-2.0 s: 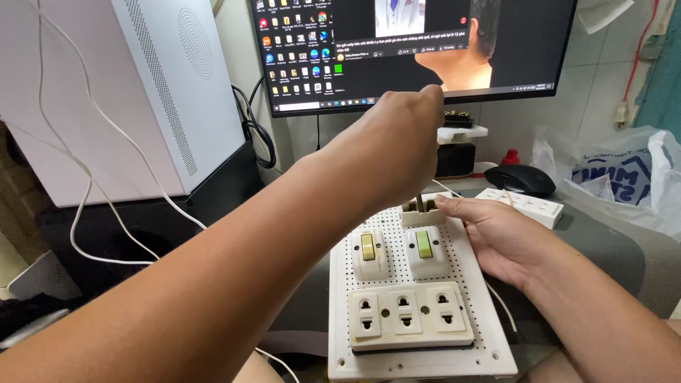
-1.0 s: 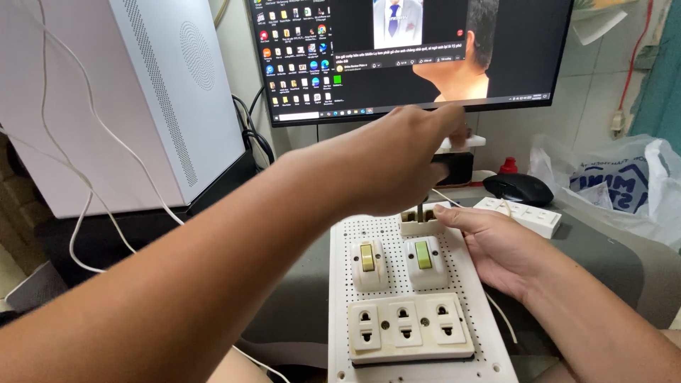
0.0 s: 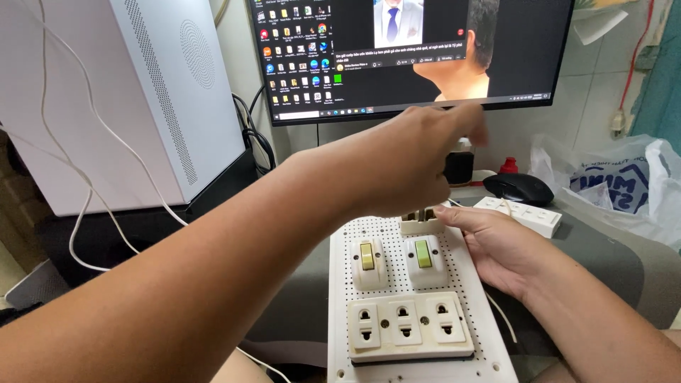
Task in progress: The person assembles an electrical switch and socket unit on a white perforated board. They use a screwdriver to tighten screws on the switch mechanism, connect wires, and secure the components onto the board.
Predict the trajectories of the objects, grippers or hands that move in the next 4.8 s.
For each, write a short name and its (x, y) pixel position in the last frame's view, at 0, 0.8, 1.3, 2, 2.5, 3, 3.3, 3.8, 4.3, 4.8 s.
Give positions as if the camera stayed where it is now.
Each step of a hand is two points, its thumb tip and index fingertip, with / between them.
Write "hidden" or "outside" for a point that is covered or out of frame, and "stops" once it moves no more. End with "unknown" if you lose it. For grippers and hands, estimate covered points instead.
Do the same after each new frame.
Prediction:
black-handled screwdriver: (420, 213) (422, 207) (420, 206) (416, 201) (417, 208) (418, 211) (420, 211) (421, 208) (325, 137) (340, 171)
left hand: (422, 178)/(477, 150) (408, 165)/(462, 145) (410, 169)/(457, 138) (429, 143)/(415, 148) (457, 146)/(434, 140) (424, 168)/(448, 135) (421, 158)/(440, 152) (419, 155)/(451, 142) (302, 108)/(292, 101) (347, 188)/(349, 189)

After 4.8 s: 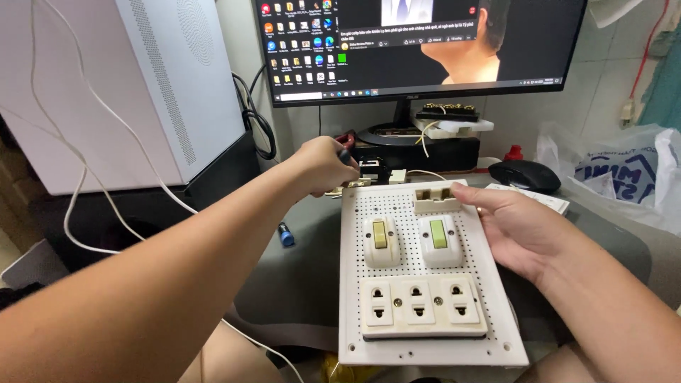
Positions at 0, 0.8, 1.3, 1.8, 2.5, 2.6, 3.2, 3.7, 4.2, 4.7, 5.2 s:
white perforated board with switches and sockets: (422, 268) (433, 267) (407, 271) (401, 267) (388, 269) stops
black-handled screwdriver: (345, 156) (320, 148) (300, 141) (301, 153) (314, 250) (314, 256) (318, 258) (318, 256) (319, 256) stops
cream fuse holder with blue and white wires: (398, 177) (403, 143) (330, 111) (330, 130) (348, 169) (347, 173) (349, 174) (344, 174) (344, 173) (341, 175) (339, 176)
left hand: (352, 174)/(354, 175) (401, 152)/(374, 142) (337, 132)/(330, 117) (330, 142)/(332, 143) (345, 176)/(347, 188) (346, 180)/(345, 192) (344, 185)/(349, 191) (339, 185)/(347, 192) (340, 186)/(346, 193) (338, 187)/(343, 194) (336, 186)/(341, 196)
right hand: (450, 190)/(436, 192) (446, 189)/(444, 185) (450, 192)/(438, 185) (437, 191)/(438, 193) (406, 187)/(396, 192) (404, 177)/(396, 186) (402, 196)/(396, 194) (402, 196)/(395, 192) (403, 195)/(397, 187) (406, 207)/(398, 200) (408, 197)/(397, 195)

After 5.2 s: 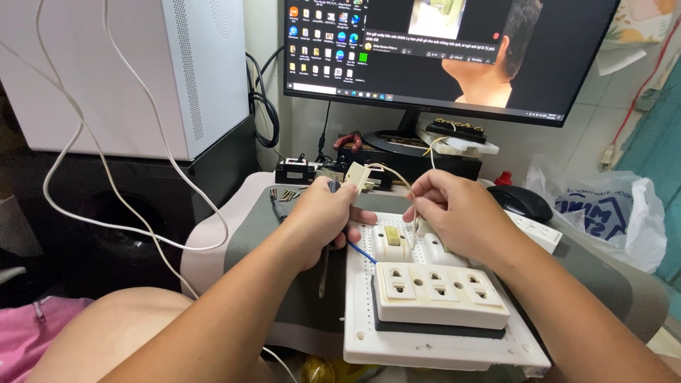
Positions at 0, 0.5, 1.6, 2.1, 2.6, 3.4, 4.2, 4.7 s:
white perforated board with switches and sockets: (435, 272) (435, 272) (435, 272) (435, 272) (435, 272) (435, 272) (435, 226) (431, 256)
black-handled screwdriver: (327, 252) (327, 252) (317, 248) (309, 242) (287, 227) (335, 186) (315, 207) (362, 158)
cream fuse holder with blue and white wires: (356, 177) (356, 177) (364, 163) (368, 158) (349, 149) (372, 175) (407, 106) (399, 143)
left hand: (350, 186)/(350, 195) (350, 187)/(349, 197) (354, 171)/(352, 177) (357, 169)/(359, 172) (332, 158)/(337, 163) (370, 190)/(361, 185) (408, 133)/(394, 121) (390, 159)/(383, 151)
right hand: (419, 207)/(408, 203) (420, 208)/(411, 197) (418, 192)/(414, 185) (405, 210)/(405, 193) (409, 208)/(406, 196) (395, 228)/(396, 216) (412, 167)/(432, 125) (436, 199)/(452, 186)

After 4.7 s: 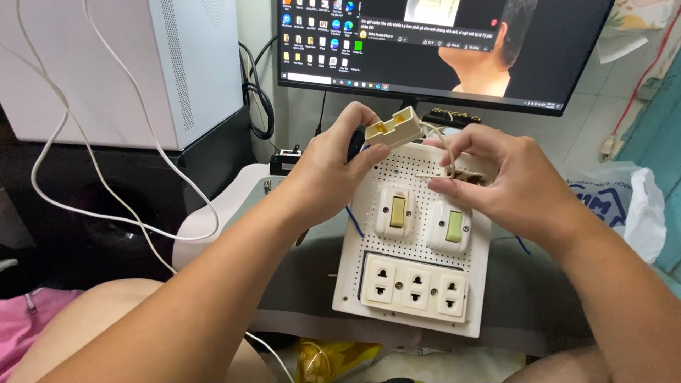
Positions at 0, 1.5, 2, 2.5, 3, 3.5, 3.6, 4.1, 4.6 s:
white perforated board with switches and sockets: (417, 238) (417, 257) stops
black-handled screwdriver: (354, 146) hidden (330, 169) (318, 161) (343, 132) (360, 166) (358, 166) (352, 171) (350, 167)
cream fuse holder with blue and white wires: (393, 130) (417, 169) (419, 167) (421, 165) (432, 155) (433, 157) (431, 158) (429, 163) (415, 167)
left hand: (383, 146)/(376, 139) (397, 181)/(396, 160) (361, 190)/(355, 192) (339, 183)/(334, 180) (377, 142)/(366, 144) (372, 181)/(370, 180) (379, 190)/(371, 181) (373, 182)/(371, 184) (378, 185)/(366, 162)
right hand: (430, 187)/(447, 174) (411, 189)/(414, 166) (417, 181)/(416, 163) (417, 181)/(420, 164) (423, 172)/(427, 158) (424, 177)/(427, 159) (421, 177)/(425, 165) (420, 177)/(424, 163) (418, 181)/(419, 165)

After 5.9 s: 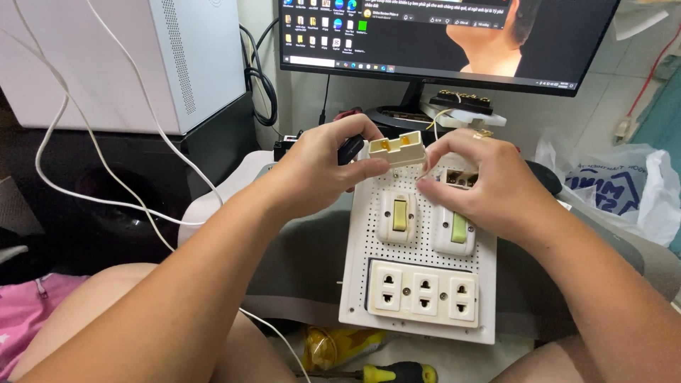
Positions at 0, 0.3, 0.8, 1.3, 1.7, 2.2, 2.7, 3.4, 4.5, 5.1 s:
white perforated board with switches and sockets: (421, 247) (422, 252) (420, 254) (423, 262) (424, 264) (423, 262) (424, 263) (427, 263) stops
black-handled screwdriver: (350, 150) (352, 152) (353, 153) (352, 158) (358, 161) (353, 163) (350, 165) (352, 166) stops
cream fuse holder with blue and white wires: (397, 150) (398, 154) (398, 154) (397, 165) (404, 175) (401, 184) (398, 185) (396, 194) stops
left hand: (387, 164)/(376, 156) (387, 166)/(379, 158) (387, 166)/(382, 159) (384, 183)/(377, 167) (385, 190)/(383, 171) (398, 200)/(387, 179) (397, 188)/(387, 177) (390, 180)/(384, 186) (392, 182)/(385, 179) (392, 181)/(383, 177)
right hand: (419, 185)/(427, 176) (422, 181)/(425, 180) (424, 177)/(426, 178) (421, 186)/(431, 187) (411, 205)/(415, 171) (410, 183)/(410, 171) (411, 178)/(409, 174) (405, 188)/(412, 190) (398, 192)/(399, 183) (405, 195)/(406, 191)

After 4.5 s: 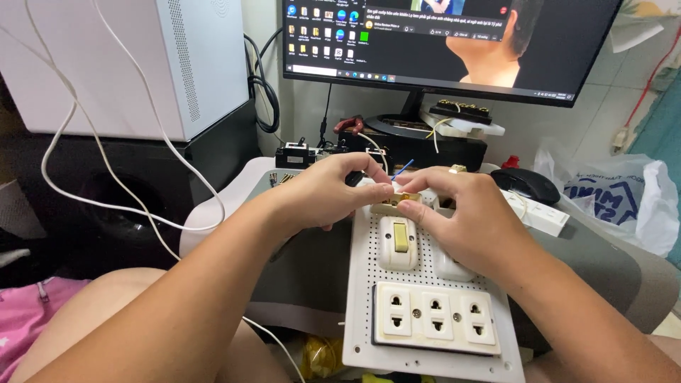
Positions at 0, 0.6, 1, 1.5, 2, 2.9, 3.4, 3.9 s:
black-handled screwdriver: (352, 179) (354, 180) (307, 173) (335, 189) (279, 194) (328, 175) (366, 160) (379, 179)
left hand: (392, 192)/(385, 188) (392, 191)/(383, 186) (331, 117)/(335, 114) (350, 121)/(349, 137) (304, 154)/(304, 157) (341, 178)/(337, 179) (389, 179)/(387, 181) (392, 198)/(384, 204)

